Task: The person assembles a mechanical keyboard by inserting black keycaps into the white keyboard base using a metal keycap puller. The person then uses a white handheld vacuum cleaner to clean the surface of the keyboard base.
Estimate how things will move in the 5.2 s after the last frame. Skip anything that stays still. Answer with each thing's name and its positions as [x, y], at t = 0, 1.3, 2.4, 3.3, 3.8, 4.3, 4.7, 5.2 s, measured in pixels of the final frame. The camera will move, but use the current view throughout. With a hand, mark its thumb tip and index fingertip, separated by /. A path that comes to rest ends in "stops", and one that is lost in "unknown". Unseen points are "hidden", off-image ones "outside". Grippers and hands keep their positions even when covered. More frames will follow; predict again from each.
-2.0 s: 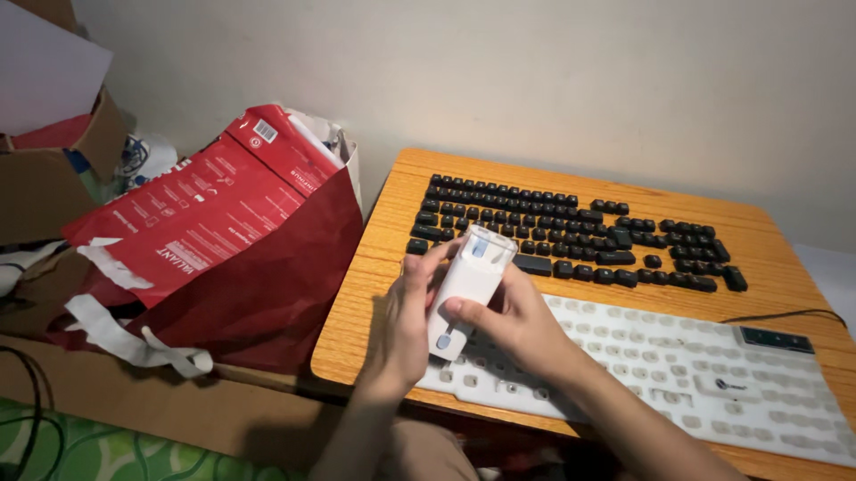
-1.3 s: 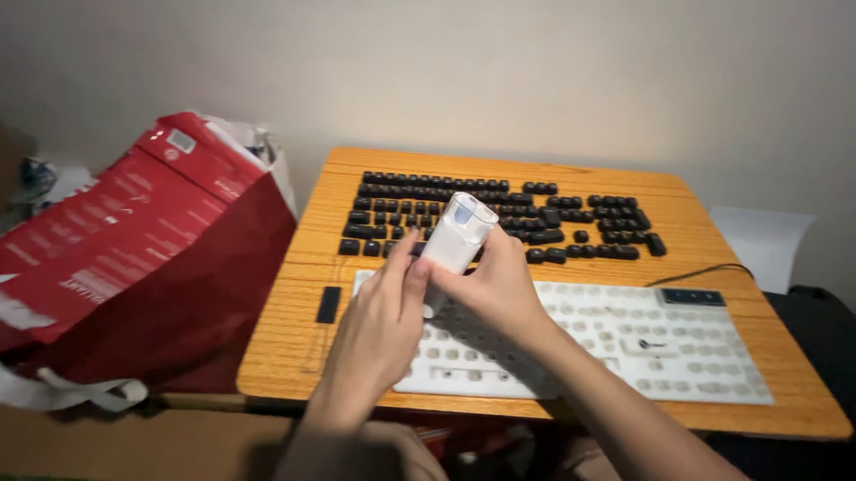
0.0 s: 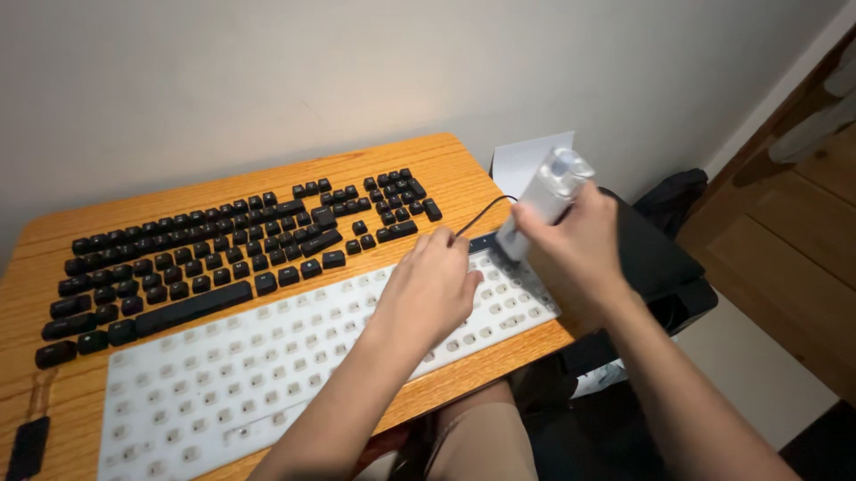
white handheld keyboard cleaning brush: [543, 204] [451, 223] [183, 287] [96, 380] [181, 304] [225, 366] [391, 293] [559, 238]
left hand: [479, 277]/[462, 257] [223, 374]/[209, 339] outside/[96, 334] outside/[68, 319] [82, 374]/[103, 342] [155, 392]/[168, 350] [158, 387]/[171, 344] [154, 379]/[143, 351]
right hand: [517, 206]/[544, 194] [420, 235]/[428, 225] [159, 310]/[170, 253] [73, 418]/[79, 355] [162, 316]/[179, 286] [204, 406]/[205, 371] [370, 314]/[376, 285] [532, 239]/[545, 222]

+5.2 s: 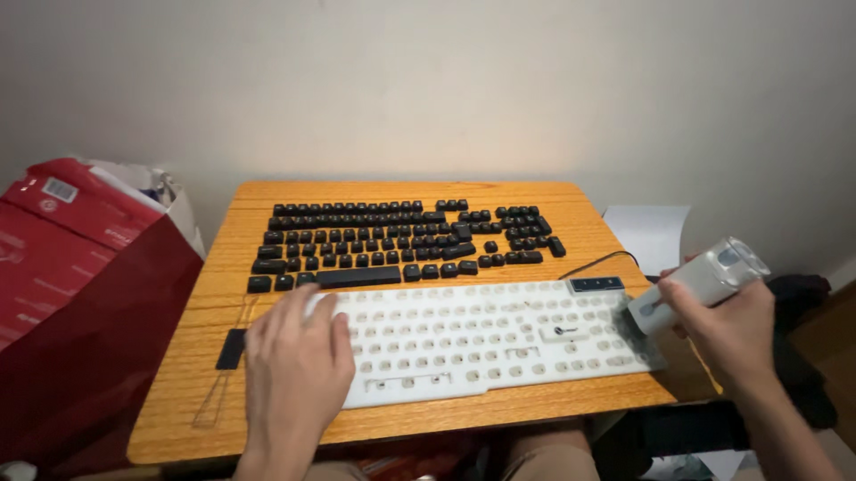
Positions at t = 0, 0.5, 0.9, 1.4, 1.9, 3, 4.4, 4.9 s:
white handheld keyboard cleaning brush: [693, 289] [581, 262] [414, 260] [487, 237] [470, 255] [322, 290] [684, 279] [628, 299]
left hand: [340, 318]/[331, 295] [335, 323]/[321, 300] [318, 317]/[312, 290] [284, 320]/[282, 290] [273, 321]/[282, 293] [241, 295]/[274, 286] [325, 315]/[311, 297] [313, 315]/[309, 295]
right hand: [665, 285]/[678, 272] [554, 263]/[560, 266] [387, 271]/[411, 242] [461, 234]/[483, 210] [440, 252]/[455, 238] [295, 301]/[304, 293] [657, 285]/[664, 277] [601, 307]/[604, 296]

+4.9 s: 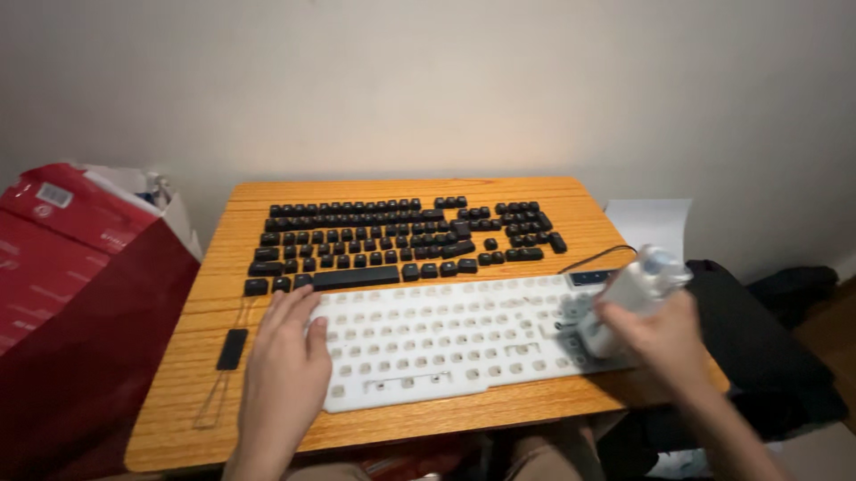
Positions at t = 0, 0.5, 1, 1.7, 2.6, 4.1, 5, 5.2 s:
white handheld keyboard cleaning brush: [631, 301] [427, 320] [351, 324] [553, 272] [700, 249] [662, 222] [642, 255] [668, 235]
long black keycap: [556, 242] [556, 242] [556, 242] [556, 242] hidden [560, 217] [553, 221] [569, 225]
left hand: [317, 319]/[313, 299] [310, 322]/[314, 300] [301, 325]/[309, 296] [329, 325]/[341, 305] [561, 245]/[569, 243] [549, 202]/[564, 201] [550, 215]/[559, 205] [561, 220]/[570, 207]
right hand: [605, 308]/[607, 297] [403, 336]/[406, 330] [324, 335]/[329, 319] [531, 267]/[541, 252] [693, 236]/[696, 230] [630, 212]/[654, 199] [616, 240]/[640, 236] [644, 217]/[665, 214]

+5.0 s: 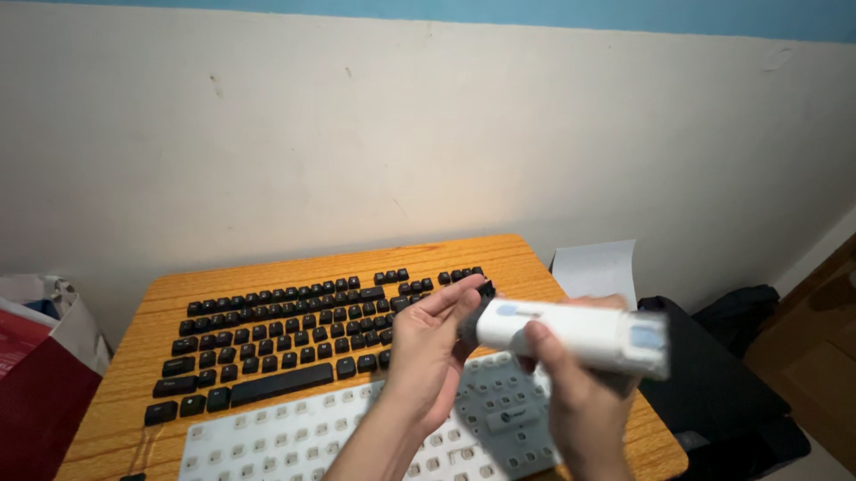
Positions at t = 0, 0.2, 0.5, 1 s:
white handheld keyboard cleaning brush: [568, 335] [592, 311] [596, 304] [594, 311]
left hand: [475, 295]/[486, 279] [486, 300]/[496, 281] [480, 300]/[492, 284] [490, 326]/[479, 287]
right hand: [541, 322]/[565, 313] [566, 294]/[586, 288] [560, 286]/[591, 283] [565, 304]/[587, 293]

